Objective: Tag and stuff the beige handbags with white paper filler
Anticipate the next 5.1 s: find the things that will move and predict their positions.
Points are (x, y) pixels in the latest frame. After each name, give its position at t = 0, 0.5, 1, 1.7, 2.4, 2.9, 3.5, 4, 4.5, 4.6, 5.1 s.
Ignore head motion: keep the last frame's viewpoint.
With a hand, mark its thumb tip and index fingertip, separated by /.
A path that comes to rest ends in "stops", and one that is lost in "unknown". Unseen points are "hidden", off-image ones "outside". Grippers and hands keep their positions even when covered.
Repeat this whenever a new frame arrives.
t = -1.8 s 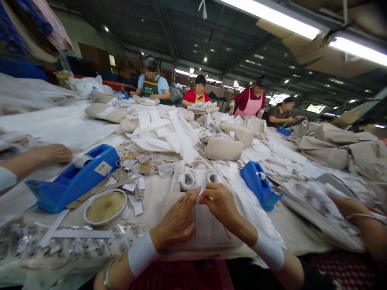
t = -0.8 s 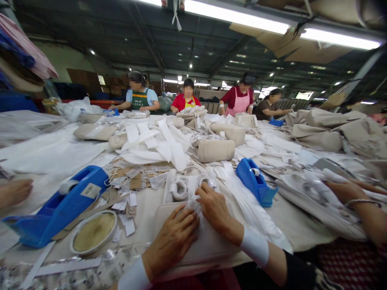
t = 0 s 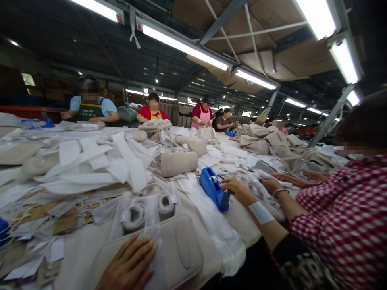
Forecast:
beige handbag: (151, 254) (152, 252) (151, 260) (153, 272) (154, 264) (154, 269) (155, 269) (154, 268) (156, 259) (155, 259) (155, 263)
white paper wrapping band: (154, 246) (153, 237) (153, 250) (153, 266) (151, 254) (153, 262) (156, 265) (156, 258) (154, 248) (156, 250) (154, 247)
left hand: (151, 269)/(160, 252) (150, 271)/(158, 251) (149, 271)/(161, 252) (148, 272)/(154, 244) (149, 272)/(152, 252) (148, 272)/(151, 248) (149, 272)/(156, 253) stops
right hand: (219, 183)/(221, 184) (234, 200)/(234, 200) (235, 211)/(235, 214) (152, 232)/(152, 235) (156, 214)/(157, 220) (150, 233)/(151, 236) (140, 236)/(142, 232) (145, 230)/(140, 218) (149, 218)/(147, 195) (150, 228)/(142, 197) (160, 191)/(157, 180)

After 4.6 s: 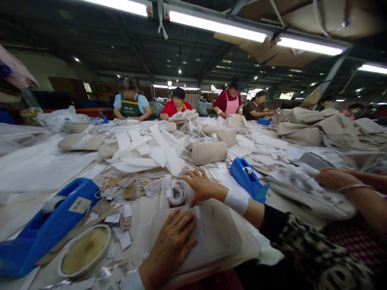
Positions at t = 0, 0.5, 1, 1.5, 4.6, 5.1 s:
beige handbag: (197, 230) (199, 233) (197, 232) (194, 232) (184, 211) (202, 226)
left hand: (194, 240)/(200, 223) (193, 241)/(200, 224) (191, 234)/(199, 225) (174, 211)/(157, 198) (222, 206)/(222, 205) (224, 209)/(224, 202)
right hand: (189, 206)/(180, 179) (196, 175)/(193, 165) (214, 207)/(216, 194) (216, 207)/(218, 195) unknown

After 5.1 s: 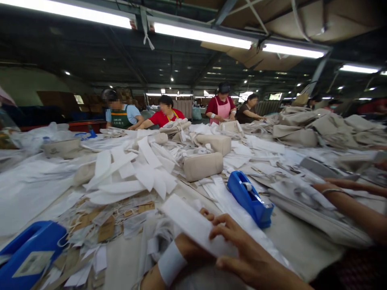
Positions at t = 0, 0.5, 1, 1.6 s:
beige handbag: (197, 276) (209, 270) (221, 263) (217, 264)
white foam filler strip: (195, 226) (232, 218) (265, 275) (246, 266)
right hand: (218, 244)/(212, 234) (233, 221)/(221, 199) (255, 263)/(229, 226) (220, 238)/(211, 211)

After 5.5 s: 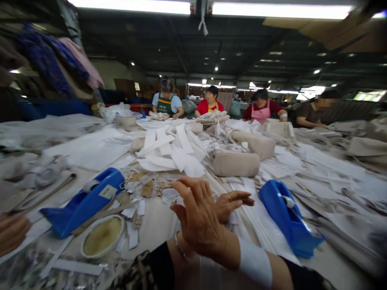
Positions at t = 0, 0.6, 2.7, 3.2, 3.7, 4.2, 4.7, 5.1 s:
beige handbag: (203, 272) (166, 266) (196, 232) (199, 220) (203, 224) (196, 238) (186, 250) (177, 253)
white foam filler strip: hidden hidden (153, 162) (161, 178) (169, 197) (176, 191) (120, 250) (114, 283)
left hand: (246, 200)/(252, 195) (156, 186)/(159, 178) (169, 177)/(171, 171) unknown
right hand: (177, 204)/(173, 184) (159, 219)/(158, 221) (157, 239)/(167, 240) (158, 232)/(171, 235) (155, 235)/(165, 233) (157, 239)/(168, 242) (160, 233)/(168, 244) (163, 227)/(169, 243)

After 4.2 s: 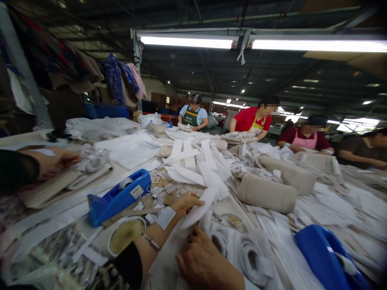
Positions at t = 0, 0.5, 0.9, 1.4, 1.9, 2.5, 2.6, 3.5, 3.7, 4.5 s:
beige handbag: (224, 274) (213, 286) (202, 285) (207, 287) outside outside outside outside outside (217, 289)
white foam filler strip: (200, 208) (150, 258) outside outside outside (169, 276) (173, 273) (180, 271) (180, 262) hidden
left hand: (203, 203)/(198, 194) (163, 236)/(170, 217) (156, 288)/(171, 251) (189, 279)/(197, 242) outside/(174, 271) outside outside/(178, 287) (183, 286)/(184, 276) (181, 284)/(184, 285) outside/(199, 268)
right hand: (178, 258)/(188, 266) (184, 252)/(190, 269) (189, 247)/(193, 268) (188, 249)/(191, 267) (185, 248)/(193, 267) (182, 265)/(183, 276) (183, 264)/(187, 275) (180, 264)/(184, 267) (180, 265)/(186, 270) (182, 260)/(184, 267)

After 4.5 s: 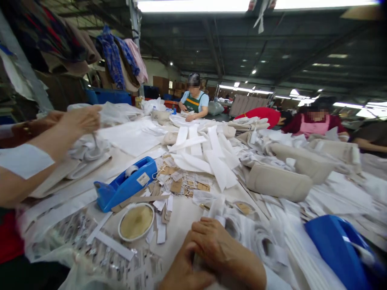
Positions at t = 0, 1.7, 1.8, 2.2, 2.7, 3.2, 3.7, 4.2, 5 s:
beige handbag: (227, 274) (239, 282) (235, 278) (233, 262) (222, 172) (189, 128) (188, 122) (191, 124) (191, 124)
white paper wrapping band: hidden (252, 280) (249, 278) (254, 265) (223, 169) (189, 127) (186, 121) (191, 122) (191, 122)
left hand: (211, 280)/(208, 252) (202, 280)/(203, 234) (201, 281)/(201, 235) (200, 287)/(203, 238) (196, 155)/(192, 140) (181, 118)/(179, 118) (183, 119)/(180, 116) (231, 177)/(237, 172) (239, 206)/(247, 206)

